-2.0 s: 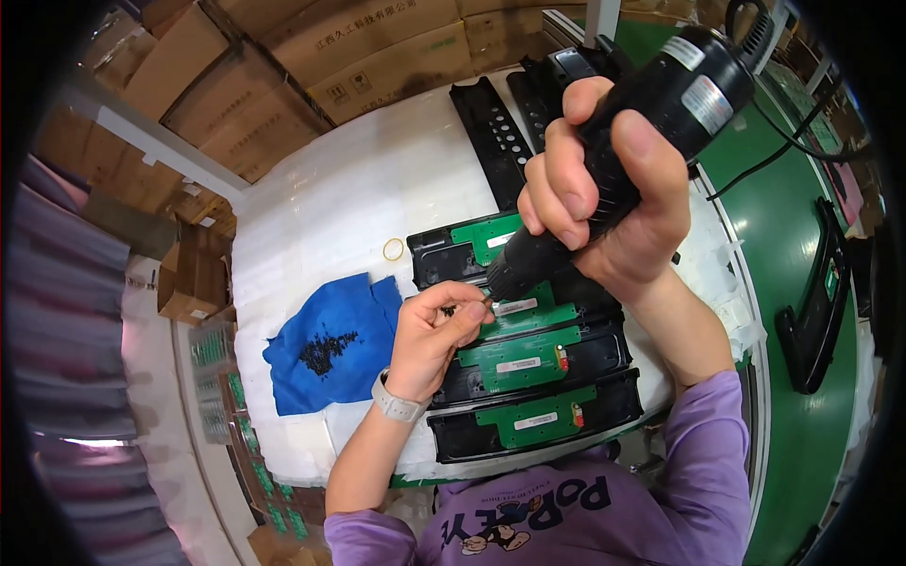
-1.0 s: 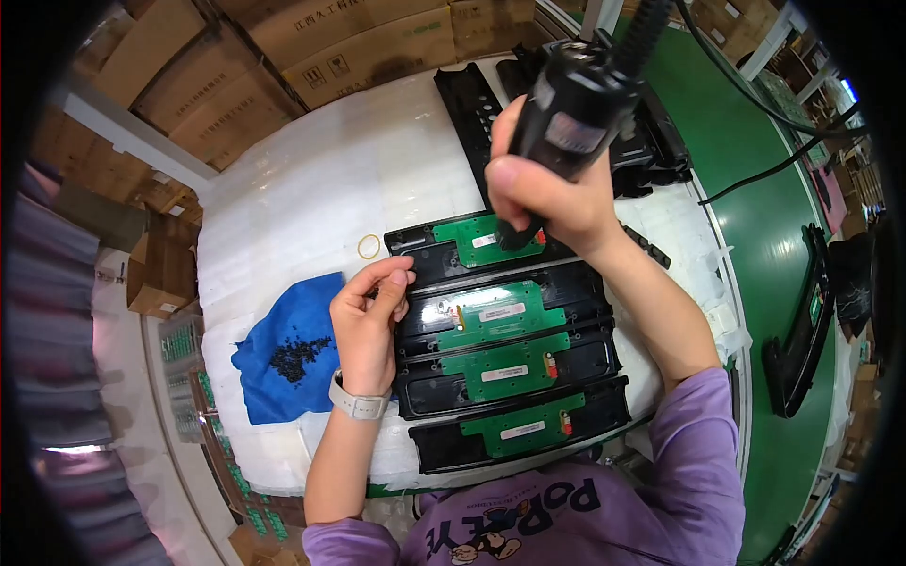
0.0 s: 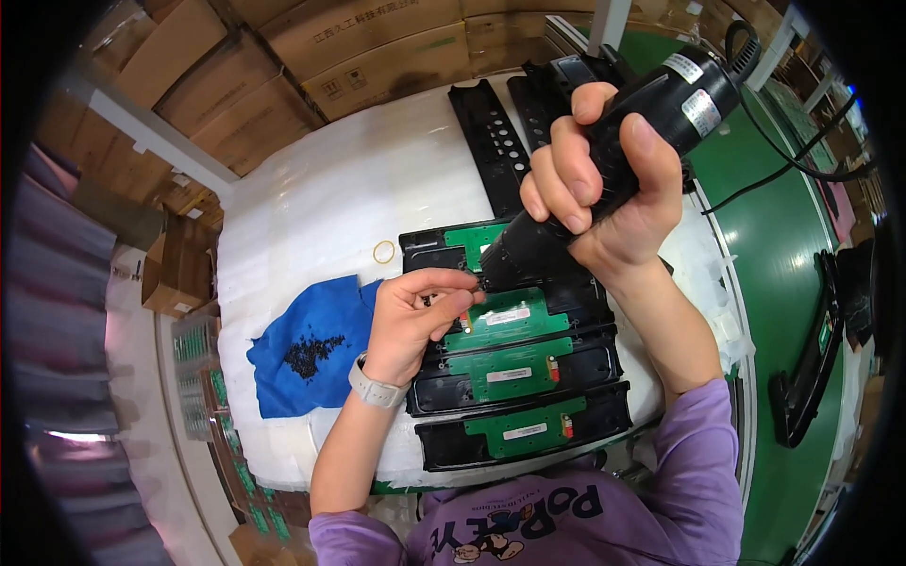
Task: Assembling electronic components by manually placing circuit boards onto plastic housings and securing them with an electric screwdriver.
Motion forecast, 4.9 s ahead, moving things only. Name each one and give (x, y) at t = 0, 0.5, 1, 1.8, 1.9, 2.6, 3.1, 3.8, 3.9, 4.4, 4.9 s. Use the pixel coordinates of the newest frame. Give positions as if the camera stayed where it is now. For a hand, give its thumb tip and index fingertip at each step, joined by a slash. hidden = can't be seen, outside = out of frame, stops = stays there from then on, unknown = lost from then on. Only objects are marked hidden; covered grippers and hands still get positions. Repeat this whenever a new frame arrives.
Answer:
black corded electric screwdriver: (612, 167) (590, 133) (555, 131) (618, 171) (618, 174) (589, 169) (571, 119) (537, 120) (532, 133) (615, 148) (583, 154)
handful of small black screws: (428, 299) (411, 291) (422, 310) hidden hidden (432, 296) hidden hidden hidden (428, 276) (432, 286)
left hand: (468, 296)/(473, 278) (394, 260)/(415, 254) (414, 260)/(438, 265) (449, 285)/(458, 272) (452, 288)/(461, 275) (469, 297)/(463, 274) (431, 250)/(432, 244) (433, 250)/(434, 245) (429, 249)/(430, 243) (461, 269)/(467, 260) (463, 279)/(467, 268)
right hand: (640, 114)/(587, 105) (541, 123)/(538, 112) (509, 133)/(519, 137) (657, 121)/(609, 99) (659, 124)/(611, 101) (611, 105)/(577, 110) (531, 111)/(528, 111) (489, 136)/(508, 145) (481, 156)/(499, 159) (644, 106)/(581, 89) (589, 94)/(558, 102)

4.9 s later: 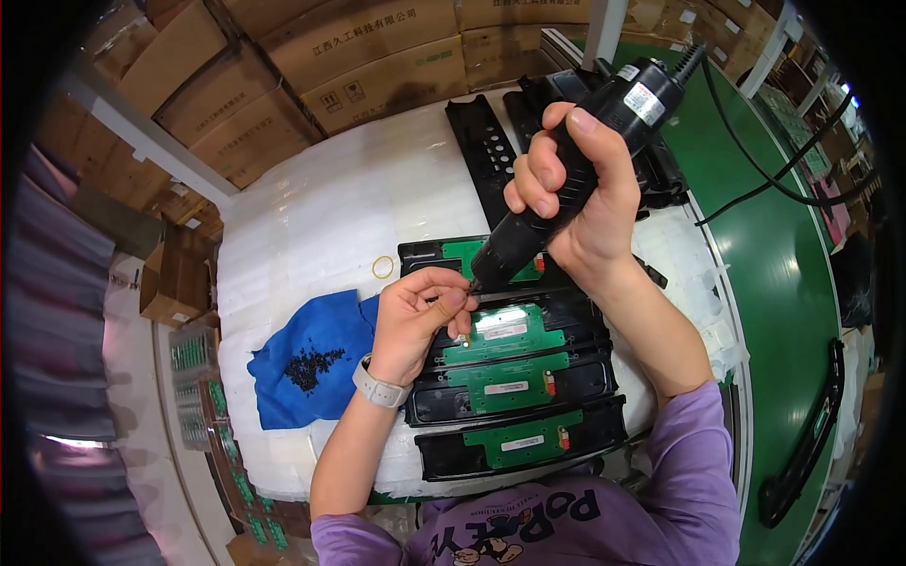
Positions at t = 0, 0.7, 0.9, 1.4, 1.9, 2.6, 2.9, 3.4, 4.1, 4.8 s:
black corded electric screwdriver: (578, 173) (521, 156) (502, 148) (509, 162) (579, 156) (559, 165) (527, 165) (481, 182) (575, 164) (553, 162)
handful of small black screws: (432, 300) hidden hidden hidden hidden (422, 298) (404, 289) hidden hidden hidden
left hand: (462, 294)/(465, 282) (399, 257)/(413, 247) (398, 252)/(417, 256) (425, 267)/(426, 251) (451, 276)/(458, 271) (457, 287)/(463, 284) (400, 262)/(415, 251) (400, 258)/(421, 265) (446, 281)/(446, 289) (447, 278)/(452, 285)
right hand: (583, 114)/(553, 122) (476, 162)/(478, 153) (457, 162)/(469, 167) (459, 180)/(468, 168) (581, 116)/(540, 109) (561, 114)/(522, 115) (482, 170)/(477, 160) (431, 211)/(450, 204) (608, 110)/(567, 103) (571, 104)/(536, 106)

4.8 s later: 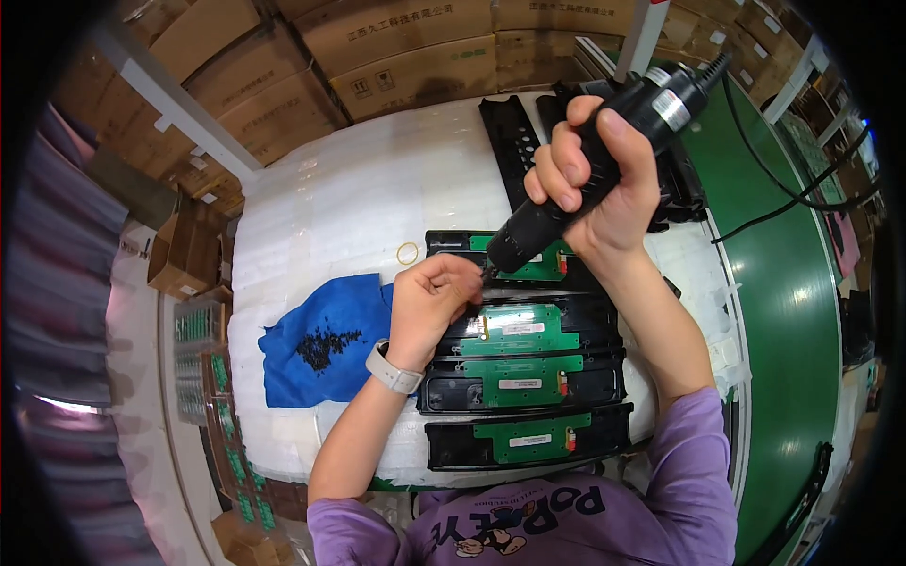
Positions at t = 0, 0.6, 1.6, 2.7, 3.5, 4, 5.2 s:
black corded electric screwdriver: (595, 167) (550, 144) (527, 153) (579, 156) (475, 139) (494, 143) (589, 161)
left hand: (474, 270)/(477, 278) (421, 246)/(439, 238) (442, 253)/(456, 254) (465, 266)/(468, 263) (393, 239)/(409, 238) (415, 247)/(418, 244) (449, 273)/(457, 275)
right hand: (616, 115)/(583, 112) (511, 137)/(517, 147) (483, 168)/(497, 170) (580, 103)/(552, 107) (434, 146)/(450, 159) (450, 151)/(455, 143) (601, 126)/(551, 114)

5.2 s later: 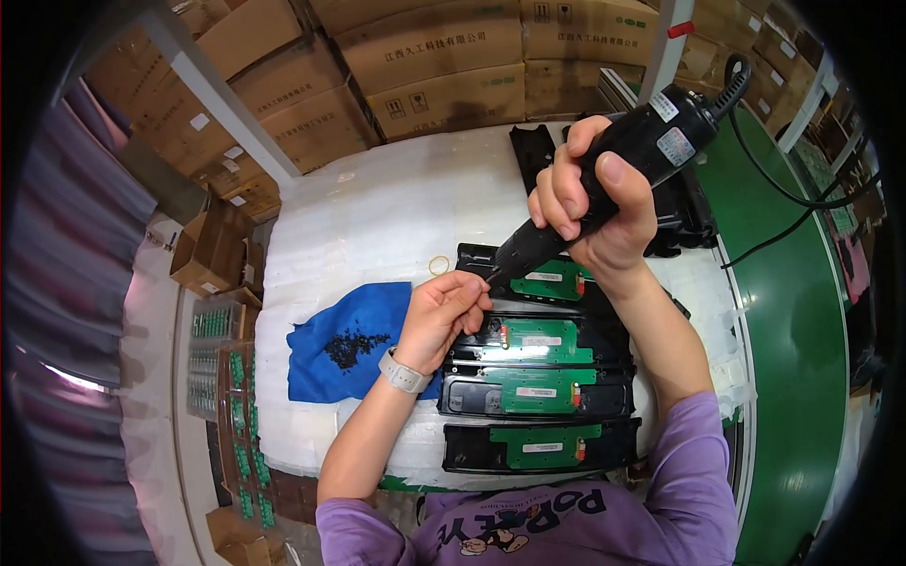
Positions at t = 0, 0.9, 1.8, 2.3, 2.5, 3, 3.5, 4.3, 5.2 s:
black corded electric screwdriver: (603, 184) (581, 189) (646, 181) (642, 182) (633, 182) (631, 192) (661, 229) (634, 206) (610, 209)
left hand: (477, 284)/(484, 287) (497, 303)/(492, 295) (474, 284)/(468, 279) (475, 289)/(470, 283) (476, 288)/(471, 287) (478, 284)/(472, 285) (516, 312)/(519, 310) (465, 281)/(479, 273) (472, 294)/(482, 275)
right hand: (613, 155)/(574, 144) (574, 142)/(552, 146) (620, 168)/(618, 175) (617, 169)/(616, 173) (603, 177)/(606, 183) (591, 190)/(597, 198) (688, 187)/(651, 177) (602, 200)/(596, 192) (567, 221)/(577, 228)

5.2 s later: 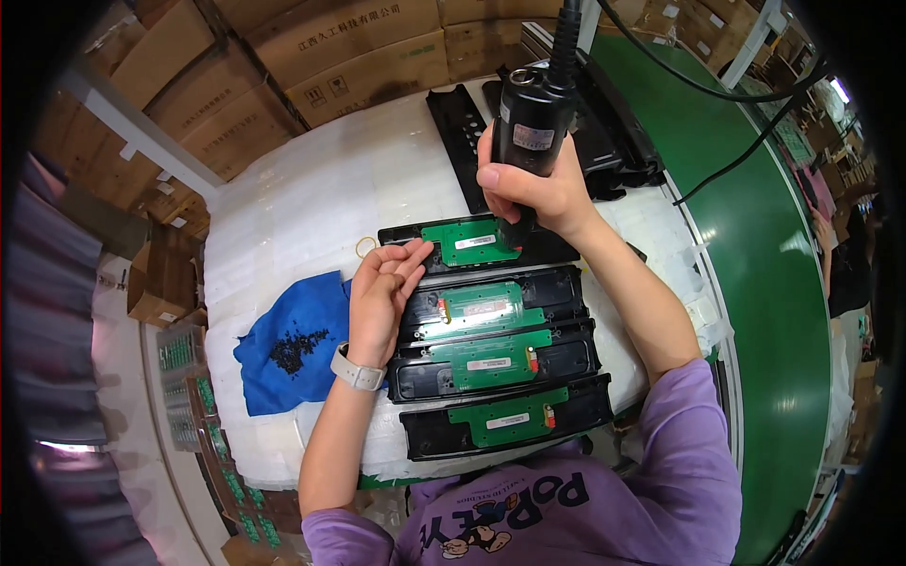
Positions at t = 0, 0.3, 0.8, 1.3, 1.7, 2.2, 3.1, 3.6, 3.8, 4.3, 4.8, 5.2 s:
black corded electric screwdriver: (528, 153) (513, 174) (568, 192) (591, 158) (587, 159) (587, 150) (544, 196) (565, 224) (576, 227) (568, 227) (611, 187) (612, 181)
left hand: (402, 271)/(410, 250) (395, 257)/(412, 247) (426, 270)/(468, 263) (422, 280)/(427, 281) (426, 284)/(423, 272) (457, 282)/(448, 244) (470, 315)/(469, 298) (427, 318)/(430, 306) (316, 343)/(309, 333) (294, 327)/(292, 325) (430, 295)/(441, 305) (431, 314)/(442, 319)
right hand: (479, 174)/(495, 180) (466, 210)/(477, 191) (552, 207)/(505, 175) (558, 150)/(540, 129) (551, 149)/(533, 136) (555, 129)/(527, 134) (491, 237)/(500, 217) (548, 263)/(529, 218) (567, 267)/(536, 218) (543, 279)/(518, 230) (549, 239)/(520, 188) (568, 189)/(547, 169)

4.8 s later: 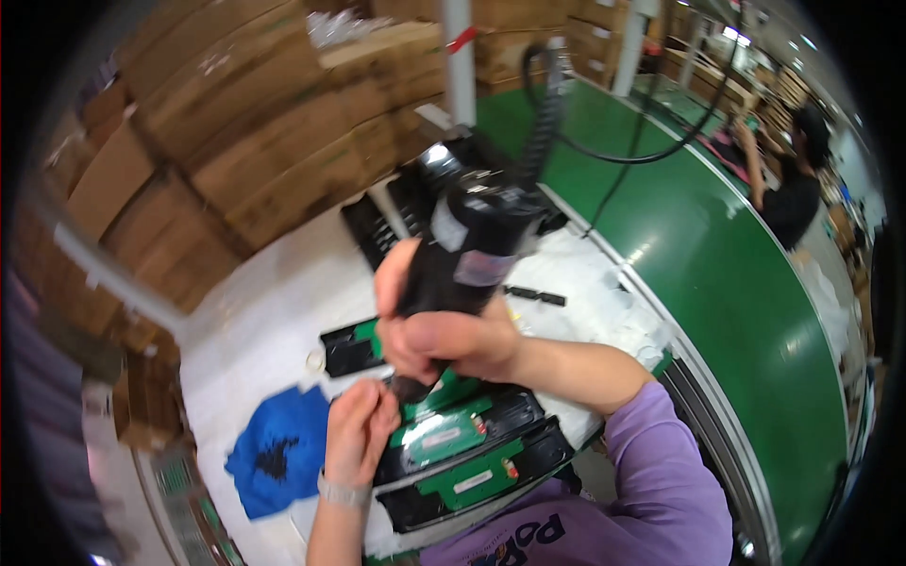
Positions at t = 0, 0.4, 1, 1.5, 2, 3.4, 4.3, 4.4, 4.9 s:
black corded electric screwdriver: (453, 276) (466, 264) (476, 283) (488, 286) (427, 307) (432, 303) (399, 315) (399, 317) (357, 328)
left hand: (373, 387)/(385, 394) (379, 403)/(391, 405) (390, 409)/(399, 414) (406, 418)/(416, 420) (362, 391)/(365, 387) (379, 393)/(392, 395) (338, 383)/(351, 371) (338, 383)/(350, 373) (344, 379)/(364, 386)
right hand: (404, 335)/(385, 299) (421, 289)/(409, 275) (436, 301)/(419, 287) (477, 261)/(435, 267) (392, 343)/(389, 312) (456, 265)/(401, 271) (366, 348)/(363, 323) (364, 351)/(360, 325) (330, 376)/(339, 356)

